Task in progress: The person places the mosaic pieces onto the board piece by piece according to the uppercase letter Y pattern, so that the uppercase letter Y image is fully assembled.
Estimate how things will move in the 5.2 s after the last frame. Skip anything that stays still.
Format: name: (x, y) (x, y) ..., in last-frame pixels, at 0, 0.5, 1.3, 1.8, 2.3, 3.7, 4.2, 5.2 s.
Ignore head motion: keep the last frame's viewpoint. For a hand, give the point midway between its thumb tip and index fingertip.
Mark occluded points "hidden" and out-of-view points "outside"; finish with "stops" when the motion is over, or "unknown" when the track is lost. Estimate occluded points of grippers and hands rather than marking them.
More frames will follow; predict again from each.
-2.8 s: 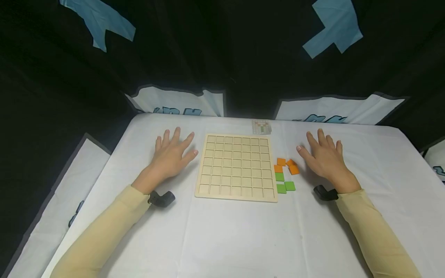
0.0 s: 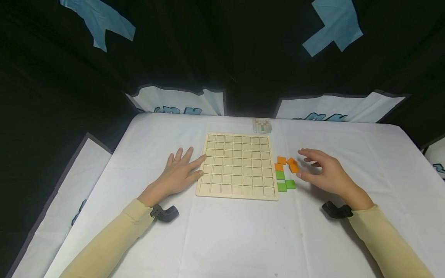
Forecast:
green square mosaic tile: (291, 185) (291, 185) (291, 185) (291, 184) (291, 182) (252, 172) (240, 175) (237, 179)
right hand: (292, 162) (285, 178) (285, 186) (285, 186) (286, 183) (246, 173) (234, 174) (231, 179)

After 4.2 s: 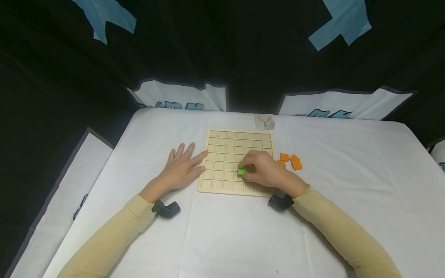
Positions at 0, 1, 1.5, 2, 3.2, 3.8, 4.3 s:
right hand: (236, 171) (233, 176) (233, 176) (233, 176) (233, 174) (234, 173) (257, 166)

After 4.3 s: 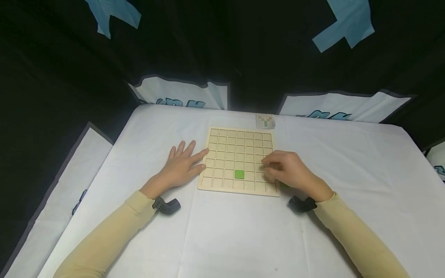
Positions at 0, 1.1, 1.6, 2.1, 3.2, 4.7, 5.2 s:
green square mosaic tile: (283, 170) (283, 170) (283, 171) (283, 174) (283, 175) (275, 169) (264, 166)
right hand: (258, 166) (277, 170) (277, 171) (277, 173) (276, 174) (268, 170) (258, 165)

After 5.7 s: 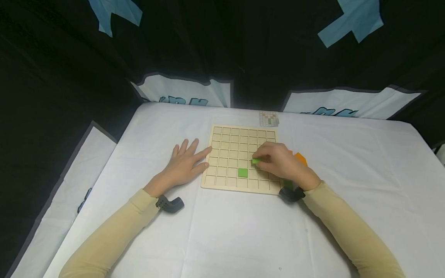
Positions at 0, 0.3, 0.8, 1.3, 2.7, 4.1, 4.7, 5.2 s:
green square mosaic tile: (256, 161) (249, 161) (243, 163) stops
right hand: (249, 161) (243, 160) (238, 161) (237, 162) (237, 162) (237, 161) (243, 159) (261, 160)

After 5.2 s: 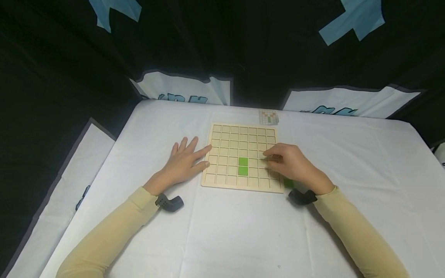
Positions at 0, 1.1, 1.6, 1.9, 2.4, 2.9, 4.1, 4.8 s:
green square mosaic tile: (289, 184) (289, 184) (289, 184) (288, 182) (288, 180) (288, 179) (289, 178) (288, 174)
right hand: (261, 158) (283, 174) (281, 179) (281, 180) (281, 180) (281, 179) (281, 178) (281, 174)

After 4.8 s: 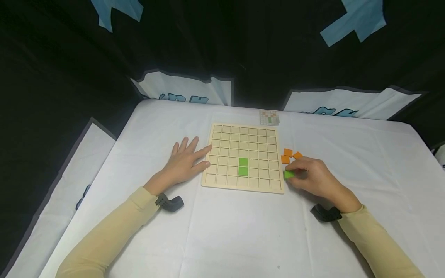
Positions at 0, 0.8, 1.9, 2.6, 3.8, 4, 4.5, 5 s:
green square mosaic tile: (289, 175) (270, 159) (244, 148) (244, 151) stops
right hand: (282, 175) (262, 159) (238, 148) (236, 150) (237, 152) (237, 152) (237, 153) (245, 148)

